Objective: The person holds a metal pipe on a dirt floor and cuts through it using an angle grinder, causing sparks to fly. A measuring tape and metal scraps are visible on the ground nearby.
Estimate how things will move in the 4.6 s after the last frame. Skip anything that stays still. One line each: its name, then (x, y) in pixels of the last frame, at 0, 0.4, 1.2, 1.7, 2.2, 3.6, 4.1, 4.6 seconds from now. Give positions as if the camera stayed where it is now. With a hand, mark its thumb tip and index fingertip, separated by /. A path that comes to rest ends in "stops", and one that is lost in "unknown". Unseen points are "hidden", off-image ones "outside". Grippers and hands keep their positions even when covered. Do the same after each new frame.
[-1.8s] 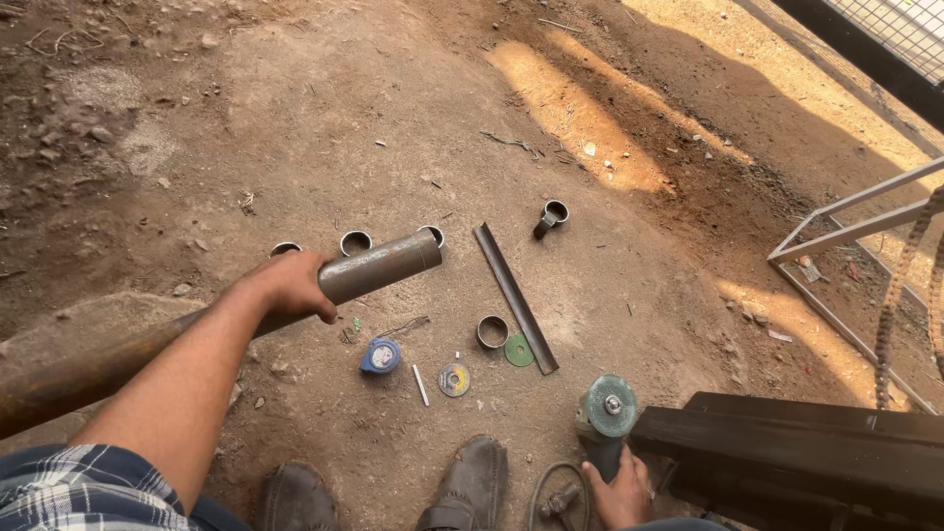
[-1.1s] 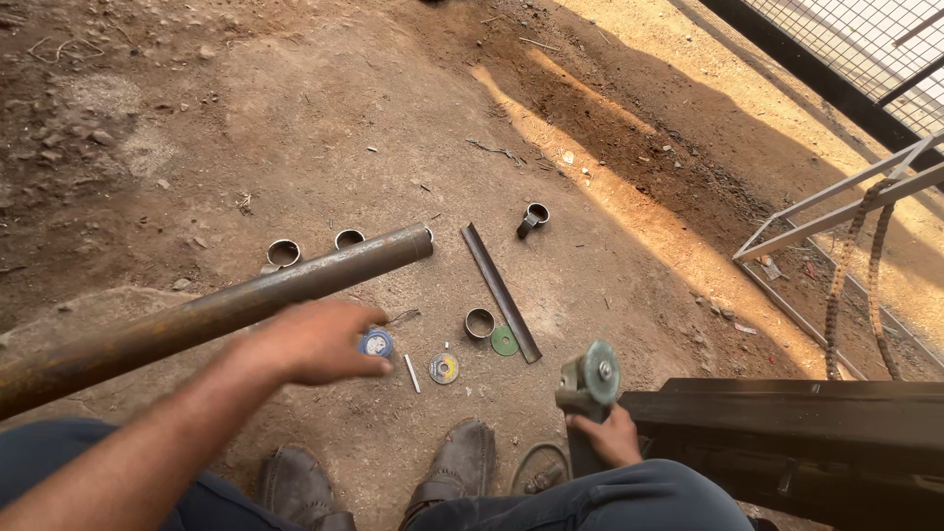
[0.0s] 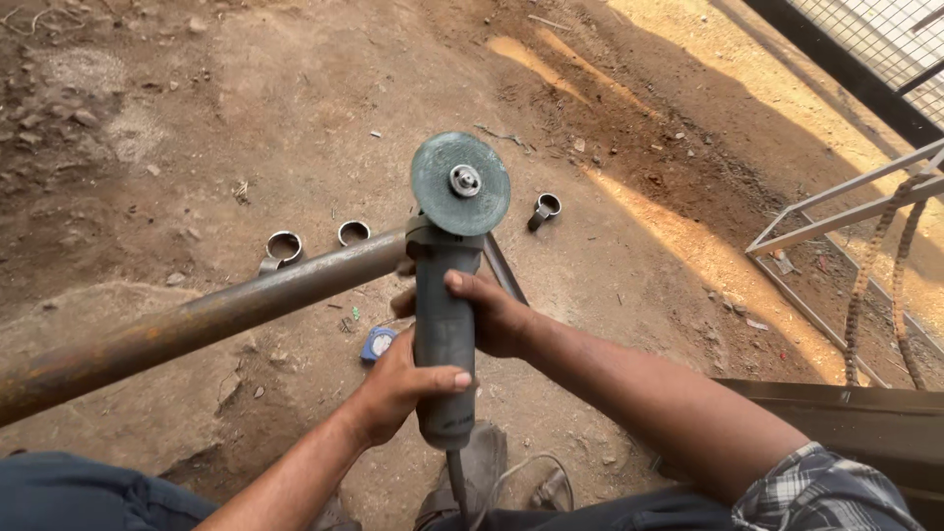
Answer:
angle grinder: (447, 292) (447, 303) (445, 305) (446, 304) (448, 310) (441, 271) (445, 274) (447, 275)
left hand: (463, 376)/(464, 342) (462, 374)/(466, 354) (484, 386)/(462, 353) (482, 392)/(455, 353) (478, 397)/(450, 357) (467, 368)/(451, 329) (474, 375)/(455, 328) (475, 374)/(451, 325)
right hand: (447, 275)/(410, 269) (442, 289)/(416, 293) (440, 288)/(436, 294) (438, 287)/(435, 294) (438, 296)/(434, 302) (479, 250)/(425, 258) (487, 248)/(430, 254) (487, 244)/(426, 255)

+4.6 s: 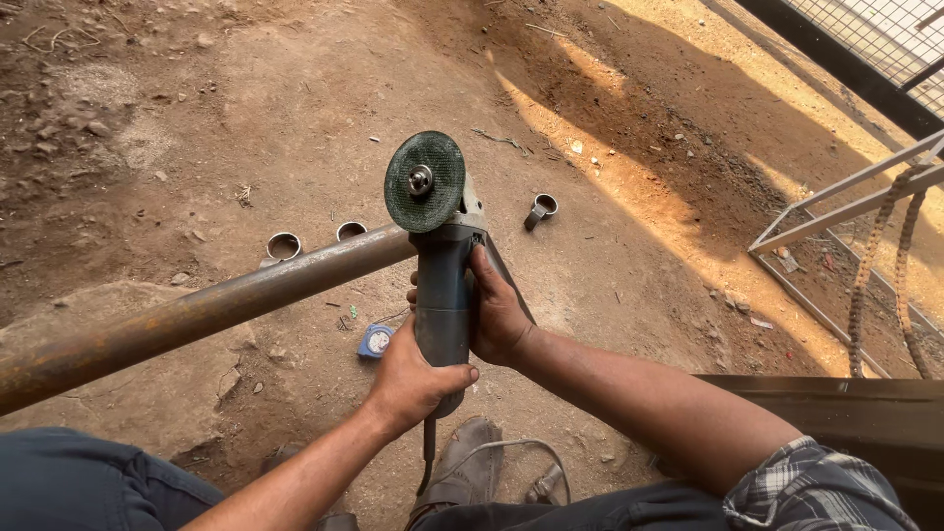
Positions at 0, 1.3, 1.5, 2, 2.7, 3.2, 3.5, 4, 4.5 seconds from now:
angle grinder: (444, 274) (450, 279) (447, 285) (449, 284) (443, 286) (533, 257) (546, 267) (499, 266) (502, 269)
long rusty metal pipe: (221, 305) (221, 305) (221, 305) (221, 305) (221, 305) (134, 333) (151, 329) (181, 320) (186, 321)
left hand: (473, 373)/(450, 324) (477, 373)/(449, 326) (474, 376)/(445, 331) (477, 376)/(448, 332) (477, 397)/(440, 344) (227, 343)/(222, 267) (214, 318)/(209, 279) (207, 302)/(213, 282) (211, 306)/(215, 284)
right hand: (484, 242)/(423, 254) (491, 246)/(431, 271) (488, 250)/(428, 274) (489, 248)/(430, 278) (428, 295)/(431, 279) (517, 263)/(521, 250) (525, 280)/(532, 260) (477, 275)/(491, 253) (479, 279)/(493, 258)

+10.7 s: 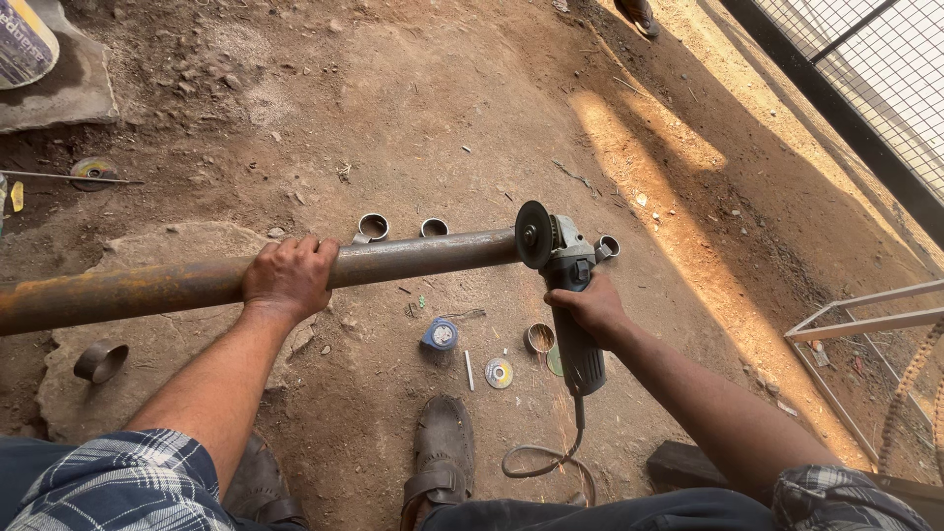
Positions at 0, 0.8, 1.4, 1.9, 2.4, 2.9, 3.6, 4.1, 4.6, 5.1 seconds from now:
left hand: (319, 274)/(320, 254) (303, 278)/(320, 257) (311, 283)/(323, 255) (313, 285)/(326, 253) (314, 285)/(326, 251) (317, 287)/(324, 252) (318, 287)/(324, 253) (317, 288)/(327, 252) (317, 287)/(322, 255) (320, 299)/(325, 262)
right hand: (548, 300)/(570, 286) (552, 290)/(567, 281) (547, 282)/(562, 273) (548, 284)/(565, 272) (551, 286)/(564, 277) (552, 293)/(570, 282) (552, 296)/(572, 282) (551, 297)/(568, 283) (558, 282)/(575, 265) (551, 283)/(566, 277)

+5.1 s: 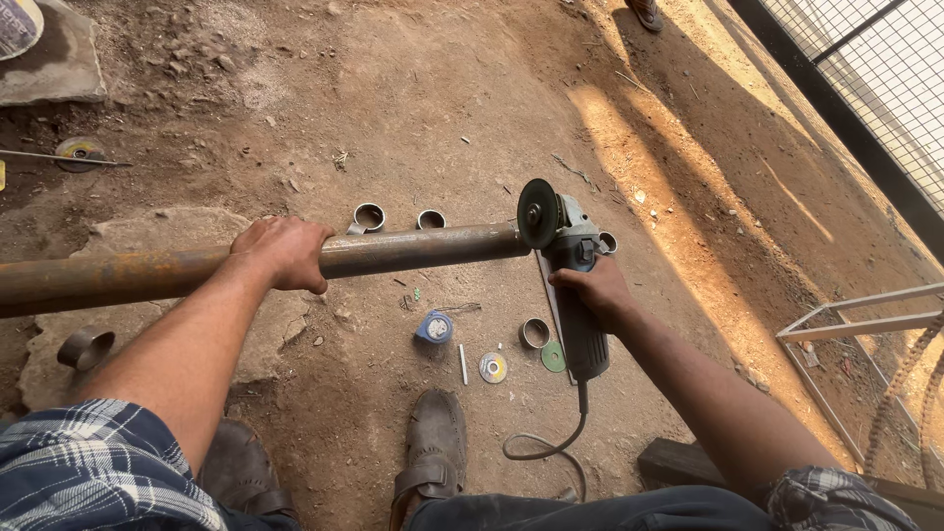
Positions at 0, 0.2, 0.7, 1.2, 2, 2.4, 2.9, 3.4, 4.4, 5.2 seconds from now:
left hand: (318, 291)/(323, 253) (317, 290)/(324, 252) (317, 287)/(324, 250) (317, 289)/(327, 249) (318, 288)/(328, 247) (318, 287)/(329, 245) (315, 287)/(327, 246) (316, 272)/(327, 249) (321, 283)/(334, 246) (323, 283)/(333, 247)
right hand: (551, 278)/(566, 272) (550, 279)/(564, 274) (552, 285)/(563, 276) (552, 289)/(570, 275) (549, 293)/(569, 274) (551, 298)/(568, 281) (556, 283)/(568, 272) (556, 280)/(569, 271) (552, 287)/(567, 277) (554, 292)/(573, 274)

